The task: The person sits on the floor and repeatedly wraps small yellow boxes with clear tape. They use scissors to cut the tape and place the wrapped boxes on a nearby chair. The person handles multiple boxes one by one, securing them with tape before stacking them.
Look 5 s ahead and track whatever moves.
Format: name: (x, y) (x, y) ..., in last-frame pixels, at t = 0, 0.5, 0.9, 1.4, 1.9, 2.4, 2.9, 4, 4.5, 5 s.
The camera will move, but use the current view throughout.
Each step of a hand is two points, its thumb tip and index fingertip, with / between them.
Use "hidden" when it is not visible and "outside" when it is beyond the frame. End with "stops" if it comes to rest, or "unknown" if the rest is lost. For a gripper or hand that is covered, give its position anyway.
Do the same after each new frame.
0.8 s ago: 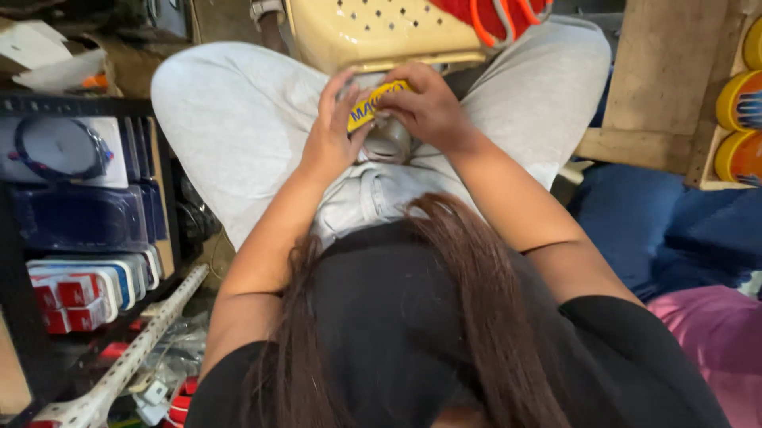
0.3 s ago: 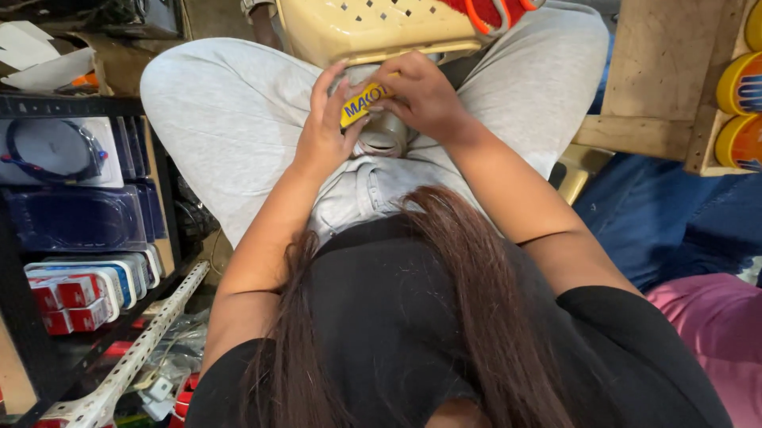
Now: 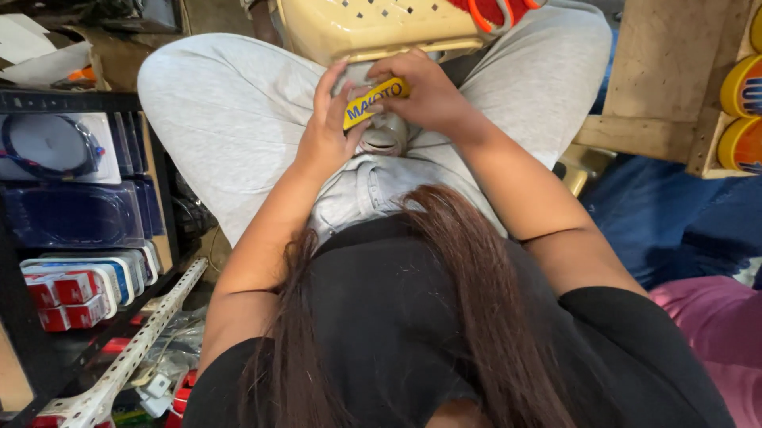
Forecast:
small yellow Makoto box: (375, 102) (371, 96) (366, 101) (363, 100) (362, 98) (364, 89) (371, 93) (373, 91) stops
left hand: (368, 121)/(354, 80) (365, 118)/(351, 70) (363, 115)/(343, 71) (359, 120)/(343, 68) (361, 119)/(335, 60) (359, 101)/(319, 45) (365, 97)/(334, 47) (366, 96)/(335, 44) stops
right hand: (383, 108)/(373, 77) (376, 104)/(374, 78) (376, 118)/(370, 73) (366, 114)/(368, 78) (379, 96)/(369, 70) (368, 102)/(371, 54) (379, 87)/(376, 78) (378, 85)/(378, 76) stops

